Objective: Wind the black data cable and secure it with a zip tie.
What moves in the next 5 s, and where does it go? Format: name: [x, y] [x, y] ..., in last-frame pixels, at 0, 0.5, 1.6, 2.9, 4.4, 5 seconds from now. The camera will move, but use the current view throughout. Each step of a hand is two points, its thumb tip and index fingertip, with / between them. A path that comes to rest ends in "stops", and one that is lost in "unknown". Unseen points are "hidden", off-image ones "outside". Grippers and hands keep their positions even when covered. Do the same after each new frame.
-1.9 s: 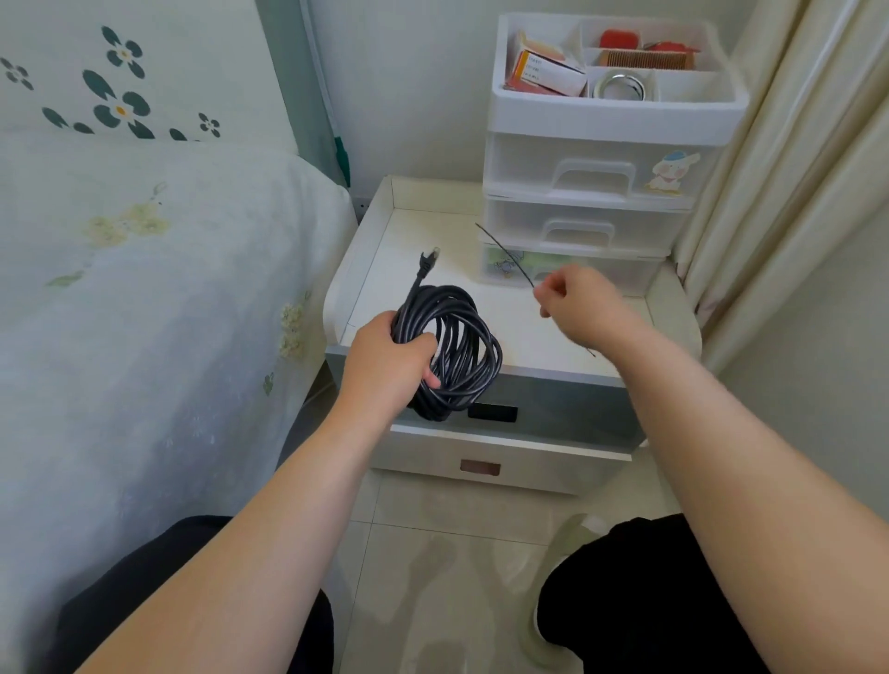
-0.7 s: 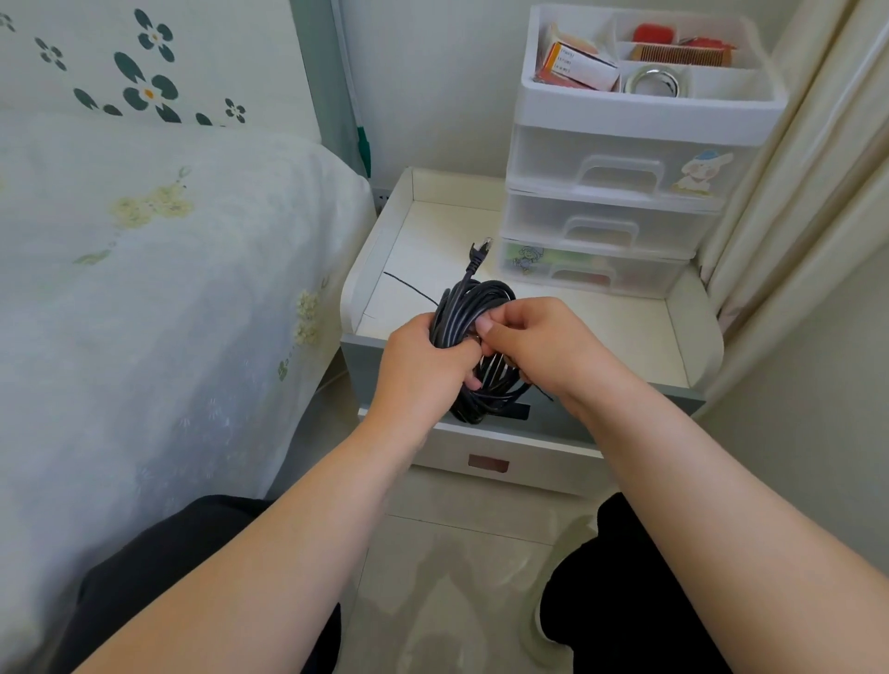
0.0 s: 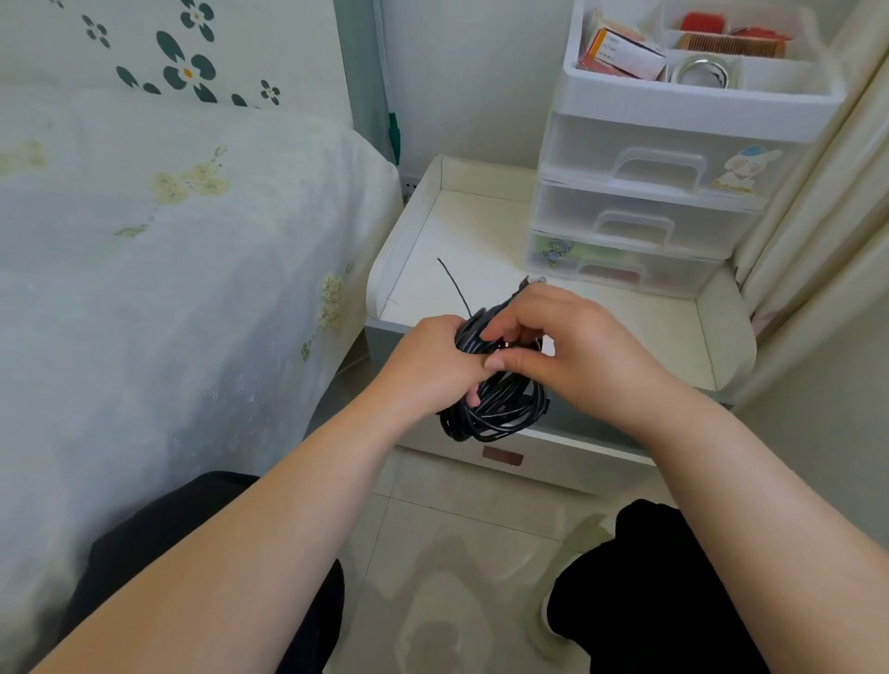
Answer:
coiled black data cable: [495, 378] [476, 404] [431, 416] [421, 327] [410, 339] [448, 385]
thin black zip tie: [469, 314] [489, 340] [477, 362] [483, 368] hidden hidden
left hand: [493, 356]/[487, 357] [503, 386]/[478, 382] [463, 397]/[443, 386] [436, 350]/[444, 339] [426, 366]/[441, 365] [444, 368]/[435, 371]
right hand: [490, 359]/[487, 334] [484, 363]/[490, 357] [460, 379]/[463, 376] [465, 354]/[463, 374] [472, 361]/[481, 384] [459, 364]/[472, 358]

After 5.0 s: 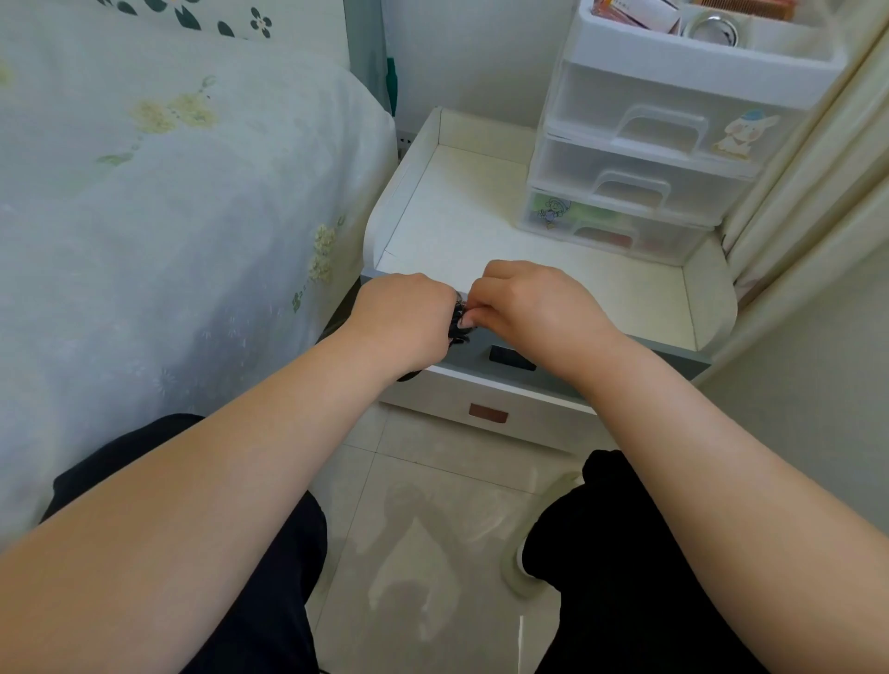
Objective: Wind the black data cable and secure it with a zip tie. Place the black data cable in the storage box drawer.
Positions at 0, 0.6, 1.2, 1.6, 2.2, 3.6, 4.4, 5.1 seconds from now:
coiled black data cable: [447, 331] [453, 320] [403, 282] [447, 331] [442, 341] [514, 302] [532, 177] [526, 144]
translucent plastic drawer with cartoon sticker: [665, 121] [665, 121] [665, 121] [665, 121] [665, 121] [665, 121] [674, 113] [704, 72]
left hand: [444, 314]/[435, 316] [429, 306]/[426, 313] [421, 307]/[434, 310] [446, 312]/[434, 310] [459, 320]/[440, 317] [542, 268]/[517, 272] [521, 134]/[516, 160] [485, 98]/[518, 116]
right hand: [462, 306]/[474, 303] [480, 327]/[474, 315] [462, 310]/[468, 324] [461, 300]/[474, 294] [466, 287]/[483, 327] [511, 194]/[510, 203] [685, 68]/[664, 114] [561, 193]/[559, 160]

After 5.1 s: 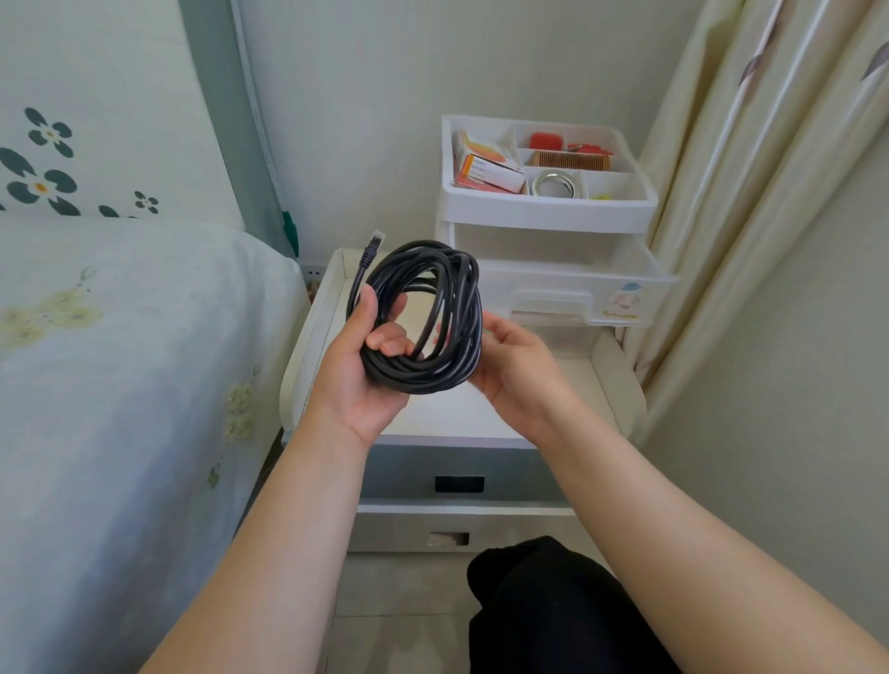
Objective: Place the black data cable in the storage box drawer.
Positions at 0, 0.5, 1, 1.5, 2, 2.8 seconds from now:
coiled black data cable: [420, 315] [423, 367] [474, 289] [550, 169] [530, 242] [519, 253]
left hand: [371, 290]/[406, 298] [404, 321]/[419, 338] [359, 289]/[432, 319] [380, 303]/[417, 330] [407, 310]/[416, 329] [426, 330]/[427, 348]
right hand: [462, 349]/[454, 315] [446, 367]/[436, 295] [506, 304]/[515, 235] [569, 197]/[590, 120] [537, 264]/[542, 207] [540, 249]/[536, 238]

